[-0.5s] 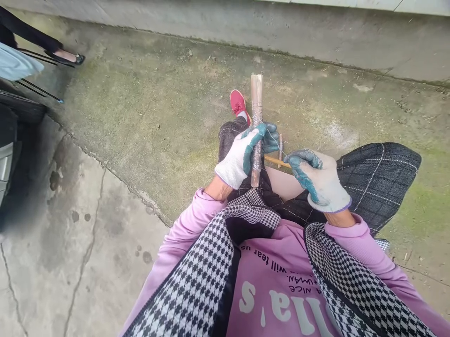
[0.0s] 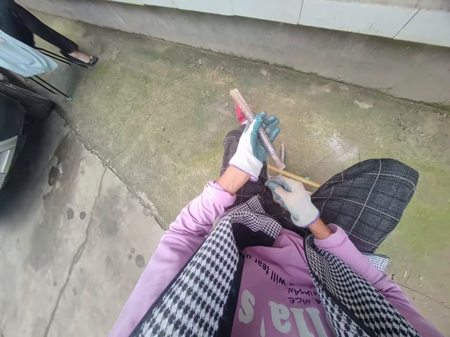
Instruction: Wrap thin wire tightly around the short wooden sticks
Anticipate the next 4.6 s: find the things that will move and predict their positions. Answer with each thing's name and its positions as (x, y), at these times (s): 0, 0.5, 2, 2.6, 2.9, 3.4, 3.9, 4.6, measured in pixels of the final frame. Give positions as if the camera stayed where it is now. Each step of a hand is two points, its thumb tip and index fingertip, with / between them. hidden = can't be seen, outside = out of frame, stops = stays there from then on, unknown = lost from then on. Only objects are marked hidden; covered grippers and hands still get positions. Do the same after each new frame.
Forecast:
wire-wrapped wooden stick: (257, 128) (275, 144) (267, 147) (263, 124) (289, 151) (298, 164) (285, 134) (305, 118)
thin wire: (291, 151) (300, 151) (288, 151) hidden hidden hidden hidden hidden
left hand: (262, 112)/(268, 113) (287, 138)/(282, 139) (276, 133)/(278, 141) (272, 126)/(268, 122) (297, 161)/(293, 157) (287, 173)/(291, 167) (292, 122)/(294, 121) (297, 149)/(294, 153)
right hand: (269, 184)/(269, 189) (317, 150)/(316, 152) (299, 166)/(294, 165) (288, 184)/(281, 182) (318, 142)/(320, 145) (324, 142)/(327, 144) (300, 157)/(297, 158) (304, 148)/(307, 147)

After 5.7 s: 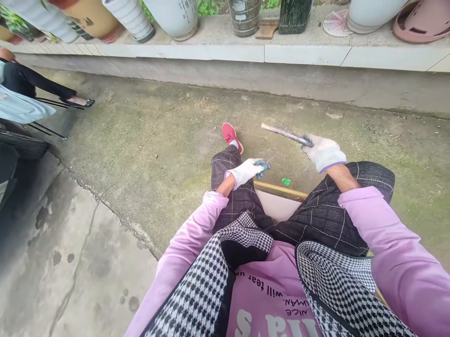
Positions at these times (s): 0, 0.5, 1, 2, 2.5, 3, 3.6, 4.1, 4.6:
wire-wrapped wooden stick: (288, 135) (280, 174) (287, 129) (273, 136) (285, 164) (283, 167) (275, 127) (291, 164) (257, 160)
thin wire: hidden (270, 164) (277, 150) (270, 150) hidden hidden (275, 147) hidden hidden
left hand: (266, 168)/(269, 169) (262, 154)/(258, 155) (268, 172)/(270, 172) (268, 172)/(271, 171) (258, 154)/(257, 154) (256, 148)/(254, 149) (271, 165)/(272, 163) (264, 159)/(262, 159) (269, 164)/(270, 163)
right hand: (302, 150)/(301, 146) (301, 178)/(295, 173) (298, 148)/(297, 141) (284, 157)/(283, 150) (304, 168)/(302, 168) (301, 174)/(301, 170) (283, 150)/(283, 144) (310, 168)/(310, 167) (277, 175)/(273, 168)

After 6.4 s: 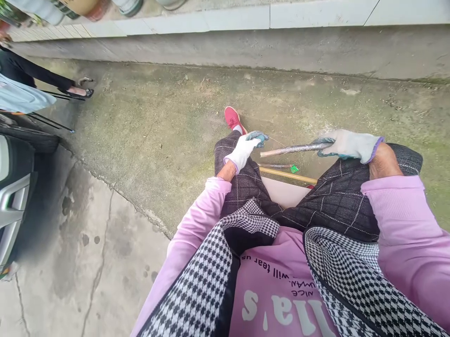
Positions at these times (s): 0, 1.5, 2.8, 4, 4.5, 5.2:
wire-wrapped wooden stick: (294, 150) (296, 105) (289, 124) (288, 123) (331, 45) (295, 129)
thin wire: hidden hidden hidden (288, 108) (307, 87) (287, 110)
left hand: (267, 138)/(265, 138) (287, 103)/(287, 105) (273, 112)/(276, 114) (276, 100)/(278, 102) (287, 118)/(293, 121) (276, 101)/(278, 104)
right hand: (318, 153)/(314, 152) (312, 113)/(311, 114) (304, 129)/(308, 128) (303, 129)/(307, 128) (314, 80)/(320, 74) (308, 133)/(314, 131)

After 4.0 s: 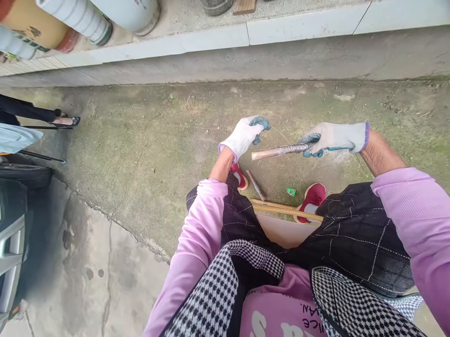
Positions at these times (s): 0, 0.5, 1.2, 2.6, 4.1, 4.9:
wire-wrapped wooden stick: (283, 151) (321, 69) (291, 153) (278, 152) (290, 123) (305, 79)
thin wire: (281, 135) (298, 113) (280, 138) hidden hidden (296, 110)
left hand: (266, 127)/(268, 129) (281, 146)/(288, 148) (267, 129)/(269, 131) (270, 129)/(271, 129) (276, 145)/(278, 149) (285, 143)/(293, 145)
right hand: (300, 158)/(304, 155) (306, 106)/(312, 99) (306, 158)/(312, 155) (292, 165)/(293, 160) (308, 130)/(308, 129) (302, 112)/(303, 106)

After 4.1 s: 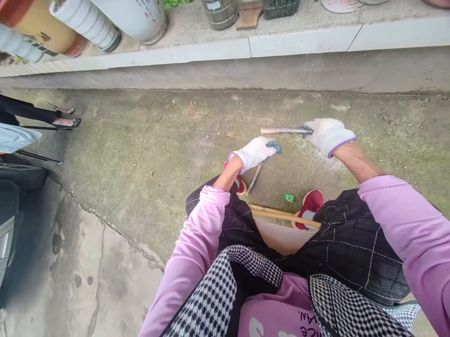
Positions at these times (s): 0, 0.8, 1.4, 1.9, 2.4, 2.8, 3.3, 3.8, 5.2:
wire-wrapped wooden stick: (288, 131) (303, 91) (288, 143) (279, 121) (277, 124) (283, 114) (289, 155) (286, 103) (314, 82)
left hand: (275, 152)/(277, 155) (284, 150)/(292, 152) (267, 132)/(270, 134) (277, 143)/(283, 142) (286, 121)/(274, 134) (282, 131)/(281, 134) unknown
right hand: (306, 138)/(306, 137) (300, 122)/(301, 116) (309, 149)/(308, 148) (288, 141)/(297, 138) (285, 143)/(287, 138) (283, 132)/(286, 128) (305, 158)/(308, 156) (291, 129)/(293, 120) (300, 107)/(309, 100)

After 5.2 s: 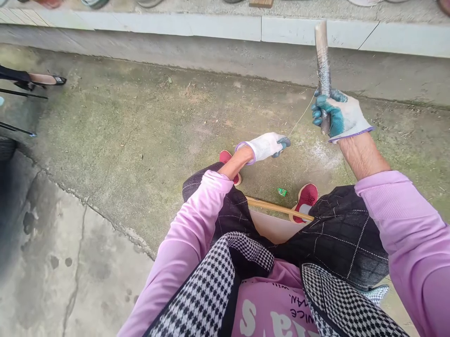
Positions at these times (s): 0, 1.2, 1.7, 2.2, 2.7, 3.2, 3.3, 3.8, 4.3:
wire-wrapped wooden stick: (323, 77) (294, 94) (281, 152) (277, 144) (280, 111) (275, 113) (273, 112) (281, 106) (284, 140)
thin wire: (302, 115) (290, 117) hidden hidden hidden hidden hidden hidden hidden
left hand: (280, 150)/(288, 152) (284, 141)/(286, 146) (270, 140)/(273, 141) (278, 126)/(277, 126) (285, 137)/(286, 138) (294, 120)/(285, 128) (293, 115)/(281, 124) (289, 115)/(282, 120) (274, 139)/(275, 141)
right hand: (306, 102)/(315, 95) (291, 117)/(297, 115) (295, 160)/(300, 157) (292, 155)/(293, 148) (291, 127)/(291, 125) (288, 125)/(285, 124) (283, 127)/(283, 124) (288, 113)/(287, 128) (303, 147)/(306, 145)

